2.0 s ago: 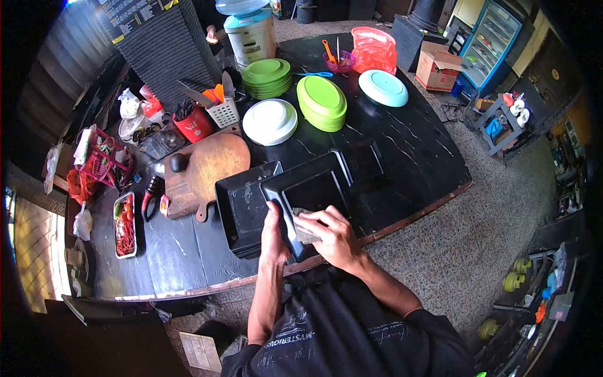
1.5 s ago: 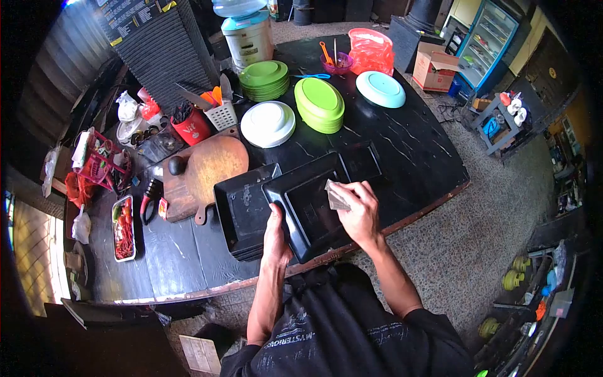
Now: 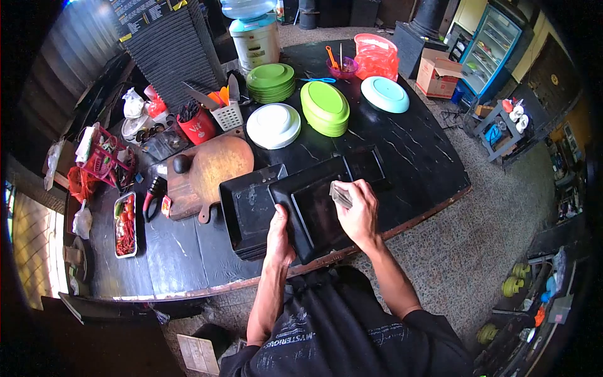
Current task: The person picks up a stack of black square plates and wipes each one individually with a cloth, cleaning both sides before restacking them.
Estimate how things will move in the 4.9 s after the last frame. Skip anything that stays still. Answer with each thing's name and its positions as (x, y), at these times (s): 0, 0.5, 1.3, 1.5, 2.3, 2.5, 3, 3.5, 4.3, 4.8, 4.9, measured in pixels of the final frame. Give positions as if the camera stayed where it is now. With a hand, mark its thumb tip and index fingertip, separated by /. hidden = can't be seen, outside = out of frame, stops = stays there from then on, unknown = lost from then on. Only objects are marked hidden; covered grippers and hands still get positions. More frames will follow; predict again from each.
grey-brown cloth: (340, 195) (311, 235) (314, 237) (330, 213) (328, 219) (362, 176) (304, 197) (307, 224) (363, 186) (321, 190) (313, 192)
black square plate: (316, 205) (299, 203) (302, 201) (305, 204) (294, 199) (311, 207) (319, 221) (309, 197) (312, 203) (319, 222) (320, 223)
left hand: (276, 204)/(295, 198) (258, 204)/(280, 197) (262, 202)/(284, 194) (265, 202)/(286, 196) (252, 201)/(274, 192) (263, 206)/(285, 197) (284, 210)/(306, 207) (264, 203)/(285, 198) (264, 208)/(288, 201) (282, 210)/(303, 206) (284, 208)/(304, 204)
right hand: (338, 200)/(339, 183) (319, 239)/(304, 225) (321, 240)/(307, 227) (332, 219)/(327, 205) (329, 223)/(327, 211) (358, 181)/(362, 168) (310, 209)/(297, 197) (309, 242)/(294, 235) (363, 190)/(365, 175) (327, 197)/(317, 179) (322, 205)/(308, 187)

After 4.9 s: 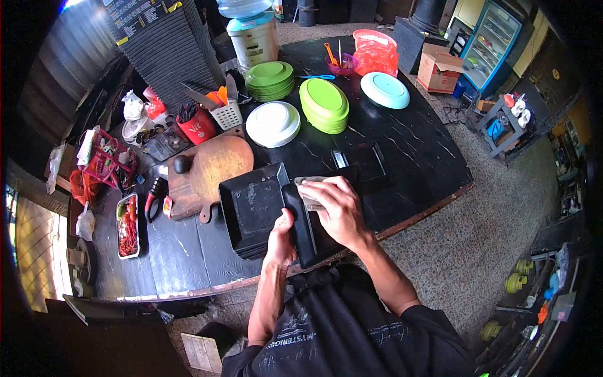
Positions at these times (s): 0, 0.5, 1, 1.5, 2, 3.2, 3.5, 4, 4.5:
grey-brown cloth: (310, 191) (306, 217) (343, 212) (317, 207) (370, 213) (374, 221) (375, 205) stops
black square plate: (318, 221) (314, 196) (302, 196) (322, 207) (316, 190) (366, 179) (362, 169) stops
left hand: (282, 208)/(303, 203) (273, 200)/(299, 199) (250, 200)/(271, 190) (277, 206)/(300, 198) (273, 197)/(293, 187) (362, 158)/(338, 160) (357, 150)/(333, 153) (353, 150)/(335, 146) (367, 146)/(347, 141)
right hand: (320, 204)/(305, 186) (314, 233)/(294, 225) (349, 217)/(347, 206) (322, 221)/(305, 206) (372, 210)/(371, 203) (381, 200)/(376, 204) (381, 186)/(377, 191) stops

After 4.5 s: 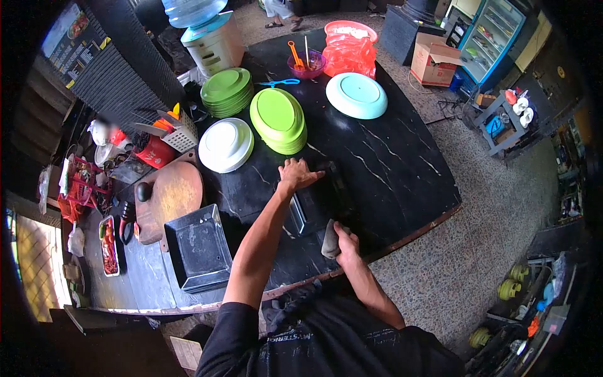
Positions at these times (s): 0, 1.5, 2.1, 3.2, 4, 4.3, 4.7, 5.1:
grey-brown cloth: (330, 240) (360, 208) stops
stack of black square plates: (201, 248) (201, 248) (213, 244) (192, 249) (196, 252) (206, 257) (224, 253) (227, 253)
left hand: (322, 172)/(302, 165) (262, 233)/(253, 223) (186, 258)/(171, 248) (168, 268)/(156, 249) (169, 268)/(152, 246) (175, 272)/(161, 244) (195, 258)/(190, 238) (201, 257)/(191, 242)
right hand: (336, 222)/(335, 225) (358, 195)/(368, 188) (245, 238)/(254, 227) (204, 242)/(226, 230) (216, 246)/(210, 238) (226, 252)/(217, 244) (239, 250)/(225, 249) (234, 247)/(224, 249)

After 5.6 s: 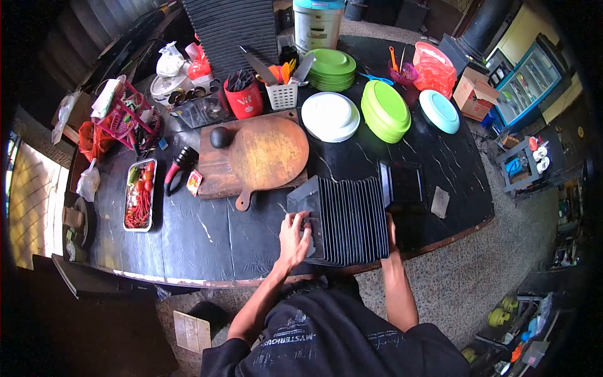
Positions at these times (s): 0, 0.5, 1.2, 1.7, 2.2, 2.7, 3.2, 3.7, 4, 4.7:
stack of black square plates: (341, 221) (324, 223) (316, 217) (316, 214) (305, 218) (302, 216) (297, 210) (312, 229) (318, 235) (318, 207)
left hand: (308, 226)/(306, 213) (319, 284)/(299, 233) (322, 271)/(283, 231) (285, 229)/(289, 213) (275, 221)/(284, 208) (281, 222)/(290, 209) (260, 232)/(278, 227) (308, 278)/(285, 243) (310, 282)/(280, 235) (309, 259)/(285, 217)
right hand: (375, 217)/(374, 213) (374, 216)/(350, 210) (369, 222)/(349, 211) (358, 225)/(356, 212) (348, 258)/(349, 218) (362, 217)/(350, 207) (324, 176)/(308, 195) (365, 222)/(323, 195) (358, 218)/(345, 218) (355, 201)/(340, 198)

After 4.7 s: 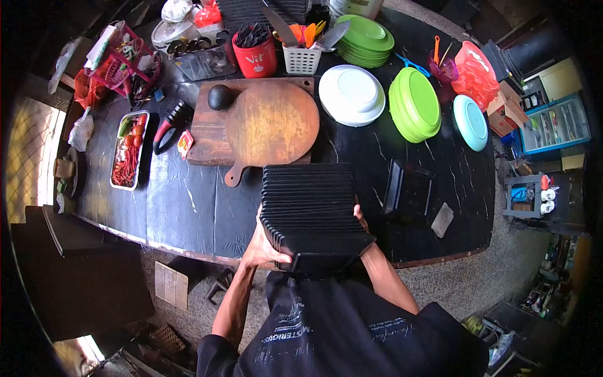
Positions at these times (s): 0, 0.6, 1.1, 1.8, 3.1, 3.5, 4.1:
stack of black square plates: (313, 215) (325, 268) (320, 256) (313, 258) (268, 240) stops
black square plate: hidden (320, 245) (315, 226) (307, 229) (315, 236) (324, 237) (335, 245)
left hand: (292, 261)/(276, 207) (285, 227)/(281, 217) (278, 205)/(280, 200) (269, 212)/(278, 214) (293, 230)/(277, 218) (281, 250)/(285, 242) (281, 256)/(299, 243)
right hand: (357, 206)/(342, 193) (367, 201)/(333, 204) (354, 217)/(332, 212) (341, 221)/(330, 210) (435, 223)/(452, 218) (444, 222)/(453, 216) (461, 227)/(459, 219)

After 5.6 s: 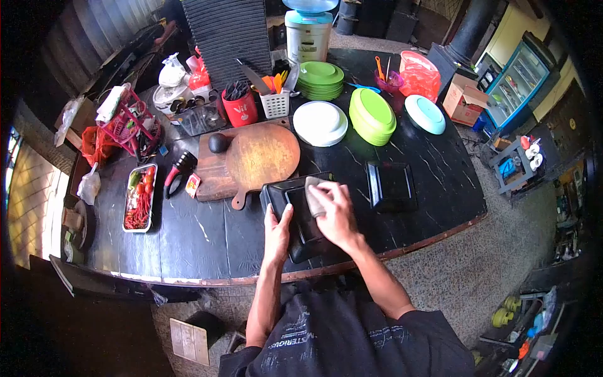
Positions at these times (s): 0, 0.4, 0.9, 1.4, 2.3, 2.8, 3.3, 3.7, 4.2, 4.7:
grey-brown cloth: (317, 195) (327, 223) (314, 201) (327, 217) (336, 223) (312, 197) (337, 226) (329, 200) (339, 223) (315, 205)
black square plate: (303, 217) (313, 219) (309, 208) (310, 207) (315, 211) stops
left hand: (286, 203)/(284, 195) (285, 204)/(288, 207) (278, 203)/(295, 197) (273, 199)/(297, 196) (282, 199)/(302, 197) stops
right hand: (322, 210)/(315, 187) (336, 238)/(323, 218) (316, 226)/(303, 203) (336, 229)/(325, 207) (341, 239)/(332, 220) (316, 217)/(310, 190) (344, 243)/(333, 224) (331, 219)/(327, 193) (345, 241)/(335, 220) (318, 224)/(308, 197)

